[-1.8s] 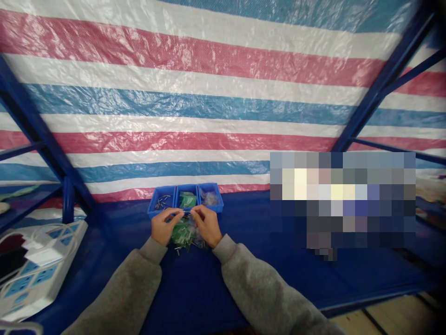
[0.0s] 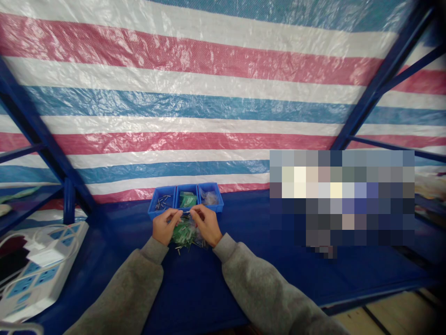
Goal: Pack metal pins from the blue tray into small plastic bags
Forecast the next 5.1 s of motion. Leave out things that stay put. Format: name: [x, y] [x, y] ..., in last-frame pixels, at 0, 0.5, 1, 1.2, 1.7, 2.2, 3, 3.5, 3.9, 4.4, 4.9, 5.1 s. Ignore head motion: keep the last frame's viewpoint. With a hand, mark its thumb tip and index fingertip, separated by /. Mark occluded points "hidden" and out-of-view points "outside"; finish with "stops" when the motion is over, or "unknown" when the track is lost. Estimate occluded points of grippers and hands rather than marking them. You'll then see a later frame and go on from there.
small clear plastic bag: hidden hidden hidden hidden hidden hidden hidden [194, 221] [191, 217] [188, 217] [187, 212] [186, 213]
left hand: [181, 214]/[181, 217] [182, 215]/[182, 214] [183, 216]/[185, 213] [183, 216]/[183, 210] [182, 216]/[182, 212] [173, 203]/[171, 194] [179, 213]/[181, 211] [182, 213]/[182, 203] [187, 217]/[189, 217] [185, 217]/[186, 217] [182, 213]/[179, 208] [182, 212]/[179, 205]
right hand: [192, 213]/[190, 214] [191, 214]/[188, 220] [196, 210]/[191, 214] [195, 211]/[191, 214] [189, 217]/[188, 221] [199, 209]/[195, 210] [193, 224]/[194, 225] [197, 212]/[195, 213] [197, 210]/[194, 213] [193, 213]/[191, 216] [195, 214]/[191, 208] [192, 216]/[188, 213]

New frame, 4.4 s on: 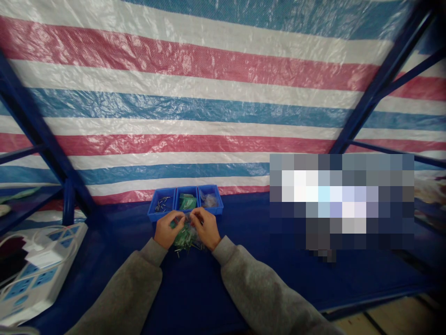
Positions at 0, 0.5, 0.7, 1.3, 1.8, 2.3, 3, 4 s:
left hand: [185, 219]/[185, 219] [182, 215]/[179, 209] [182, 214]/[179, 207] [183, 217]/[186, 214] [184, 219]/[186, 216] [180, 212]/[181, 209] [183, 216]/[178, 205] [182, 215]/[178, 203]

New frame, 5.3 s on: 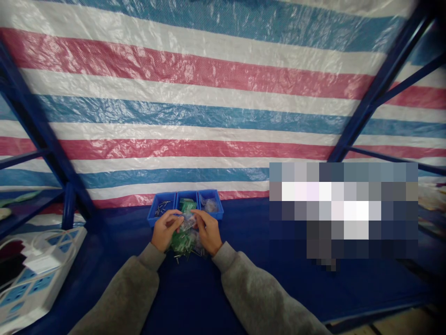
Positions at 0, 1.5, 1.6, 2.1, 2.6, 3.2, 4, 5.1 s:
small clear plastic bag: [187, 221] [190, 220] [189, 218] [191, 224] [208, 209] [210, 205] stops
left hand: [183, 220]/[182, 215] [186, 222]/[185, 218] [185, 221]/[182, 214] [171, 211]/[174, 214] [172, 212]/[174, 216] [174, 214]/[176, 217] [174, 214]/[176, 217] [183, 221]/[183, 221]
right hand: [198, 218]/[190, 213] [196, 218]/[191, 216] [198, 218]/[191, 213] [194, 219]/[194, 225] [210, 208]/[210, 201] [184, 241]/[183, 235] [183, 237]/[181, 237] [193, 219]/[192, 218]

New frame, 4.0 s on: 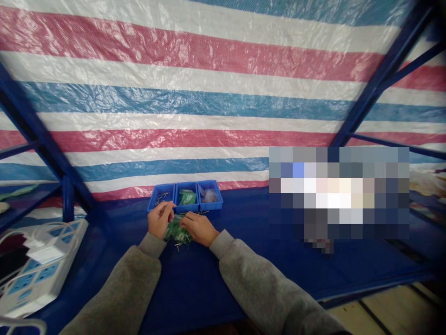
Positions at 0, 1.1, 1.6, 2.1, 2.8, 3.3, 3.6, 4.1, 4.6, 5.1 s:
left hand: [173, 205]/[176, 208] [182, 211]/[182, 211] [185, 213]/[184, 213] [184, 213]/[184, 215] [185, 213]/[184, 211] [180, 207]/[179, 207] [181, 210]/[185, 203] [183, 212]/[182, 208] [183, 211]/[183, 208] [181, 211]/[181, 218]
right hand: [183, 227]/[181, 227] [192, 210]/[191, 209] [192, 209]/[191, 216] [190, 211]/[188, 214] [191, 209]/[190, 219] [197, 205]/[192, 217] [198, 204]/[194, 215] [191, 210]/[188, 210] stops

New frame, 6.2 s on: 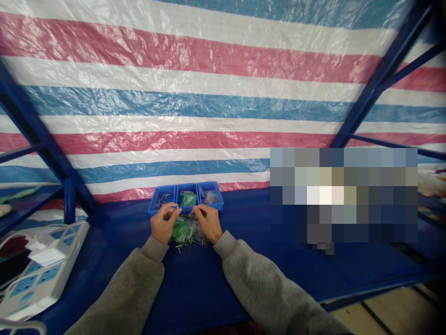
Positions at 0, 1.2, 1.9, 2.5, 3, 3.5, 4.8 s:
left hand: [180, 211]/[177, 206] [185, 215]/[185, 218] [184, 214]/[184, 215] [182, 212]/[181, 221] [184, 212]/[182, 214] [184, 212]/[184, 211] [185, 215]/[185, 217]

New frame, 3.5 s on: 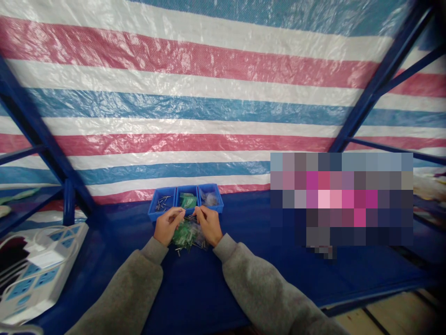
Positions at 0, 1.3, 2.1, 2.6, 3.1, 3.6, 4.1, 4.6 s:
left hand: [184, 214]/[184, 213] [186, 217]/[185, 219] [184, 215]/[185, 219] [183, 215]/[183, 224] [185, 217]/[186, 220] [182, 215]/[182, 221] [182, 215]/[183, 216] [182, 216]/[183, 220]
right hand: [198, 208]/[194, 218] [193, 212]/[193, 222] [192, 214]/[192, 221] [192, 214]/[191, 219] [194, 211]/[193, 219] [192, 215]/[191, 220] stops

